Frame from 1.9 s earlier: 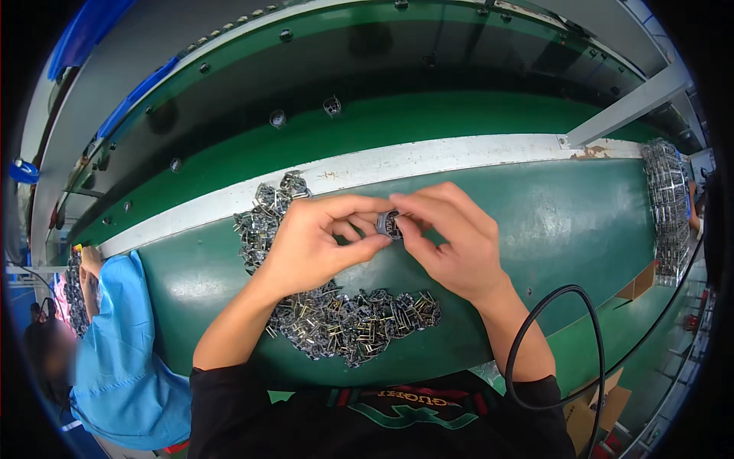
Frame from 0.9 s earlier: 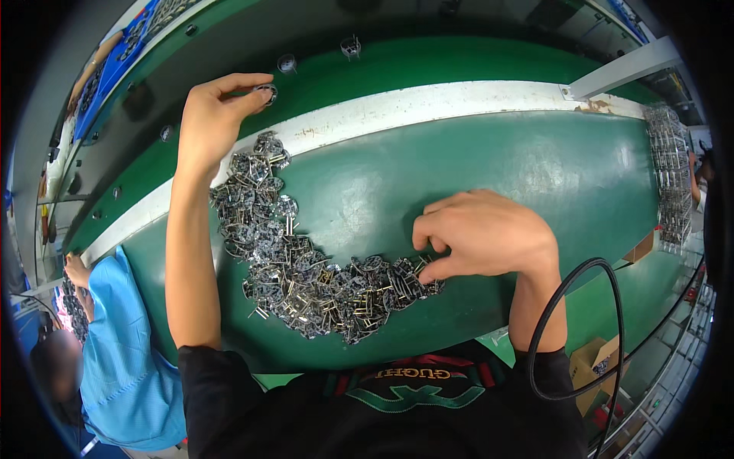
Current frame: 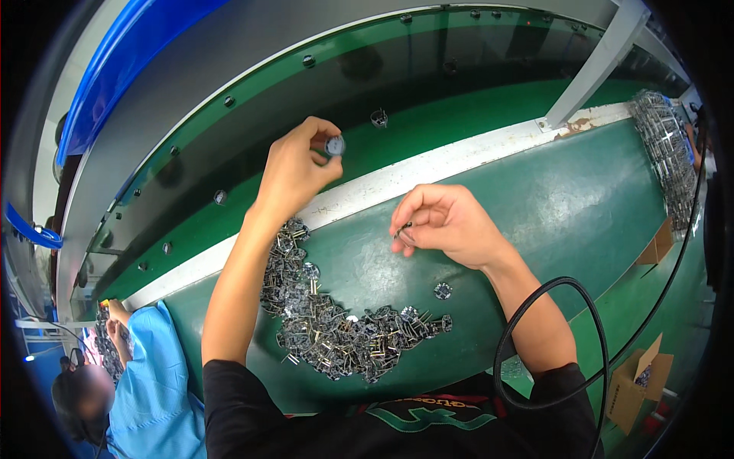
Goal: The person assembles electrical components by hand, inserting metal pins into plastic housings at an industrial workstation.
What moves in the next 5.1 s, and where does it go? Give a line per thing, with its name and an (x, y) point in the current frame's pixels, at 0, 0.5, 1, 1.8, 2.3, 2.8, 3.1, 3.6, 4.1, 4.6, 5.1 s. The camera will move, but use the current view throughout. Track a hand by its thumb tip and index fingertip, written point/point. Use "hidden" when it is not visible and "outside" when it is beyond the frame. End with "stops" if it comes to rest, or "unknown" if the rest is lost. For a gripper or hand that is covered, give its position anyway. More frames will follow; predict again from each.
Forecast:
grey plastic housing: (331, 146) (381, 117) stops
grey plastic housing: (334, 146) (363, 225) (365, 236) (351, 213) (308, 120) (426, 91) stops
grey plastic housing: (219, 197) (219, 197) (219, 197) (219, 197) (219, 197) (284, 155) (304, 182) (347, 229) (367, 243) (320, 174) (337, 147)
two-pin metal insert: (403, 233) (387, 224) (377, 235) (363, 211) hidden hidden hidden hidden hidden hidden hidden
two-pin metal insert: (443, 290) (443, 290) (443, 290) (443, 290) (433, 278) (410, 227) (379, 232) (367, 238) (361, 245) (326, 177) hidden
left hand: (334, 160)/(336, 135) (370, 247)/(372, 205) (391, 250)/(363, 222) (345, 215)/(340, 192) (305, 116)/(301, 110) (295, 157)/(285, 141) (324, 195)/(319, 162) (344, 238)/(361, 204) (362, 260)/(365, 221) (319, 179)/(321, 162) (302, 128)/(299, 126)
right hand: (402, 235)/(399, 228) (390, 230)/(390, 215) (381, 234)/(392, 227) (393, 230)/(380, 208) (446, 275)/(445, 271) (417, 225)/(411, 220) (388, 232)/(383, 218) (385, 227)/(384, 211) (381, 239)/(382, 230) (421, 281)/(413, 251) (462, 303)/(446, 296)

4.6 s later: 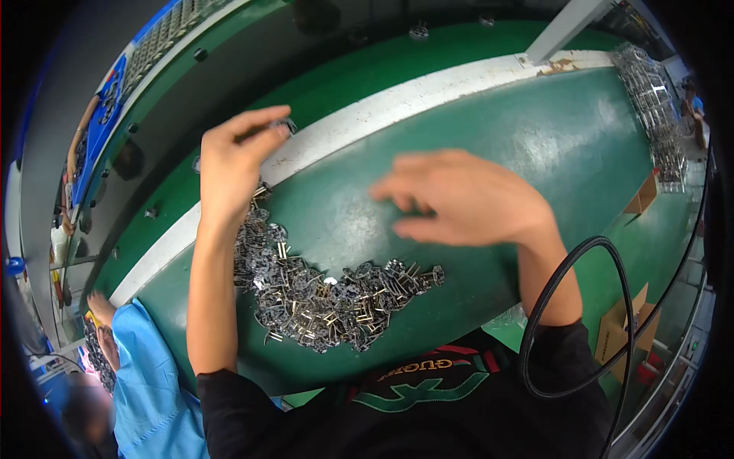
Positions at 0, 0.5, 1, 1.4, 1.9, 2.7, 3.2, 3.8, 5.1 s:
grey plastic housing: (283, 126) (518, 19) stops
grey plastic housing: (200, 54) (200, 54) (229, 34) (259, 57) (290, 248) (305, 225) (306, 152) (418, 12) (418, 12)
grey plastic housing: (197, 164) (197, 164) (197, 164) (197, 164) (197, 164) (197, 164) (197, 164) (197, 164) (382, 158)
two-pin metal insert: hidden (443, 256) (389, 233) (423, 197) (438, 195) (348, 200) (324, 151) hidden hidden
two-pin metal insert: hidden hidden hidden (391, 205) (391, 205) (391, 205) (391, 205) (384, 211) (397, 153)
left hand: (281, 130)/(283, 112) (261, 81)/(258, 81) (226, 45)/(226, 37) (266, 69)/(270, 49) (311, 193)/(328, 155) (343, 223)/(346, 169) (311, 146)/(315, 125) (284, 59)/(280, 49) (372, 166)/(381, 127)
right hand: (408, 233)/(395, 200) (455, 256)/(437, 249) (392, 238)/(392, 228) (433, 199)/(423, 188) (433, 202)/(427, 185) (356, 192)/(360, 183) (388, 174)/(384, 163) (396, 212)/(397, 202) (408, 148)/(417, 129)

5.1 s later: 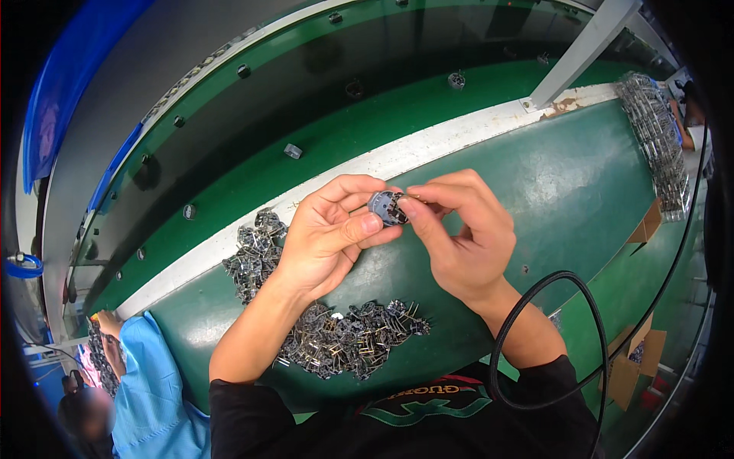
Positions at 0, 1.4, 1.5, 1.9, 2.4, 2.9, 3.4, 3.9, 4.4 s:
grey plastic housing: (384, 208) hidden hidden (320, 112) (320, 112) (320, 112) (320, 112) (320, 112) hidden
grey plastic housing: (294, 150) (346, 127) (349, 125) (354, 195) (367, 257) (323, 196) (321, 132) stops
grey plastic housing: (189, 211) (189, 211) (189, 211) (189, 211) (189, 211) (189, 211) (189, 211) (280, 156) (276, 253)
two-pin metal insert: hidden (397, 225) (409, 216) (399, 215) (376, 251) (330, 189) hidden hidden hidden
two-pin metal insert: hidden (417, 287) (417, 287) (417, 287) (417, 287) (417, 287) (388, 248) (385, 243) (377, 250)
left hand: (374, 217)/(384, 181) (343, 125)/(348, 111) (345, 128)/(349, 118) (359, 210)/(361, 168) (362, 273)/(386, 234) (330, 192)/(337, 172) (288, 120)/(283, 109) (293, 153)/(292, 132) (301, 248)/(304, 205)
right hand: (406, 202)/(414, 187) (406, 222)/(405, 216) (411, 215)/(411, 208) (407, 214)/(404, 205) (382, 248)/(380, 239) (419, 248)/(393, 242) (414, 256)/(401, 256) (384, 247)/(380, 235) (378, 249)/(377, 241)

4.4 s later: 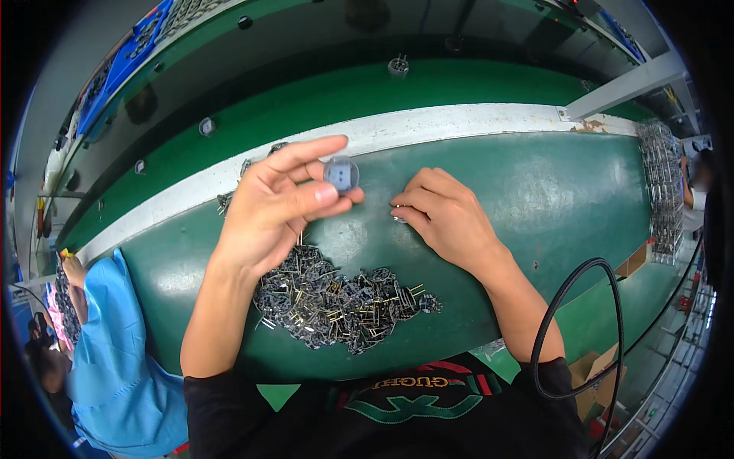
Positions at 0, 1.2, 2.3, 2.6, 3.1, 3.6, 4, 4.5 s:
grey plastic housing: (341, 174) (391, 225) (528, 66) stops
grey plastic housing: (206, 126) (206, 126) (206, 126) (282, 81) (398, 180) (373, 192) (401, 184) (426, 175)
two-pin metal insert: (399, 213) (381, 215) hidden hidden hidden hidden hidden hidden
two-pin metal insert: hidden hidden (452, 273) (447, 239) (414, 210) (383, 179) (383, 176) (365, 161)
left hand: (329, 190)/(339, 144) (380, 238)/(362, 197) (272, 90)/(266, 77) (275, 95)/(270, 76) (372, 189)/(369, 137) (375, 198)/(365, 157) (378, 198)/(364, 156) (364, 175)/(363, 135)
right hand: (400, 213)/(401, 204) (392, 211)/(396, 198) (464, 274)/(456, 260) (460, 241)/(457, 226) (425, 203)/(427, 184) (402, 182)/(410, 172) (398, 173)/(413, 168) (379, 169)/(398, 172)

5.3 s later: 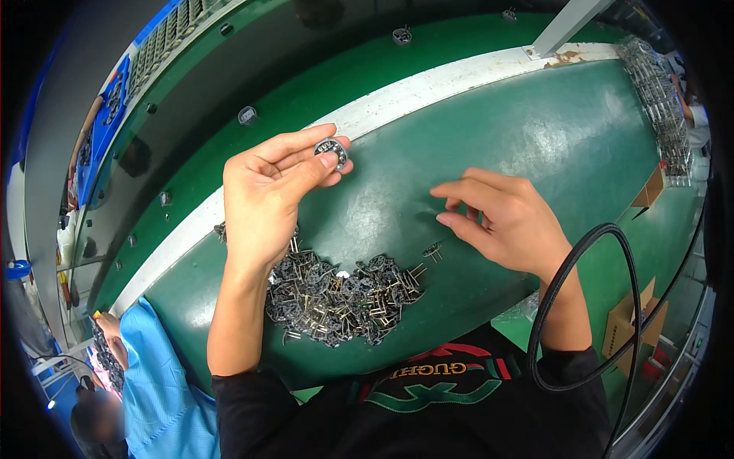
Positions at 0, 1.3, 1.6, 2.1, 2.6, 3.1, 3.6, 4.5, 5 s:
grey plastic housing: (330, 153) (328, 64) stops
grey plastic housing: (247, 115) (311, 113) (305, 157) (320, 183) (318, 171) (257, 102) (371, 36) stops
grey plastic housing: (165, 197) (165, 197) (165, 197) (165, 197) (165, 197) (206, 150) (237, 121) (235, 159) (298, 184)
two-pin metal insert: (432, 251) (415, 180) (364, 148) (358, 172) (347, 161) (278, 95) hidden hidden hidden
two-pin metal insert: hidden hidden hidden hidden hidden (415, 274) (390, 219) (333, 179) (336, 183)
left hand: (324, 152)/(329, 128) (311, 139)/(309, 103) (332, 180)/(330, 130) (346, 201)/(349, 150) (342, 175)/(343, 140) (270, 91)/(275, 84) (252, 125)/(244, 110) (278, 162)/(297, 130) (320, 196)/(324, 157)
right hand: (448, 219)/(443, 197) (410, 195)/(399, 171) (377, 167)/(367, 140) (369, 166)/(361, 150) (364, 159)/(343, 132) (429, 271)/(426, 263) (406, 212)/(395, 204) (344, 172)/(336, 147) (351, 176)/(354, 167)

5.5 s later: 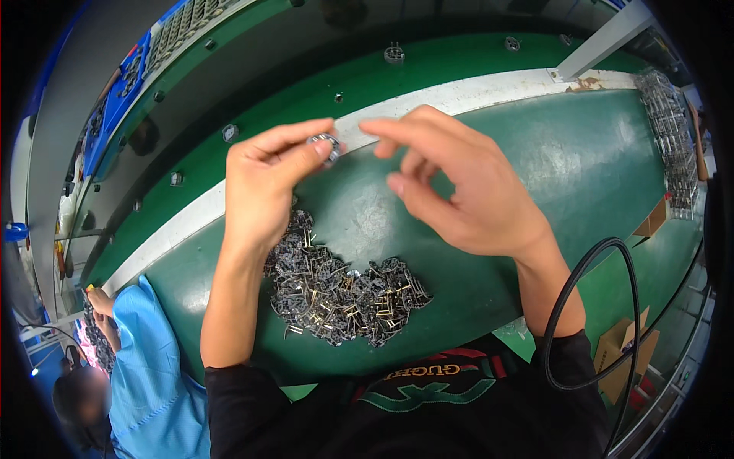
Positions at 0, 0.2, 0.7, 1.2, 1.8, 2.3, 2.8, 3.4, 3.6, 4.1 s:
grey plastic housing: (326, 147) (300, 87) (314, 65) stops
grey plastic housing: (229, 133) (229, 133) (229, 133) (275, 97) (387, 172) (378, 163) (339, 100) (339, 75) stops
grey plastic housing: hidden hidden (146, 66) (146, 66) (146, 66) (146, 66) (146, 66) (146, 66) (227, 19) (270, 15)
two-pin metal insert: (329, 147) (307, 89) hidden hidden hidden hidden hidden hidden hidden hidden
two-pin metal insert: hidden hidden (386, 248) (390, 191) (394, 174) (382, 163) (342, 101) hidden hidden hidden
two-pin metal insert: hidden hidden hidden hidden hidden hidden hidden (405, 266) (405, 254) (393, 189)
left hand: (328, 141)/(331, 120) (301, 90)/(301, 78) (257, 98)/(253, 91) (277, 93)/(282, 84) (399, 191)/(382, 145) (389, 183)/(368, 138) (337, 99)/(338, 90) (294, 47)/(295, 53) (232, 28)/(228, 28) (273, 45)/(270, 32)
right hand: (405, 183)/(383, 140) (403, 269)/(387, 253) (396, 253)/(378, 248) (386, 196)/(384, 190) (403, 170)/(414, 162) (391, 158)/(400, 149) (396, 245)/(397, 220) (414, 270)/(404, 262) (420, 257)/(399, 253) (405, 191)/(385, 177)

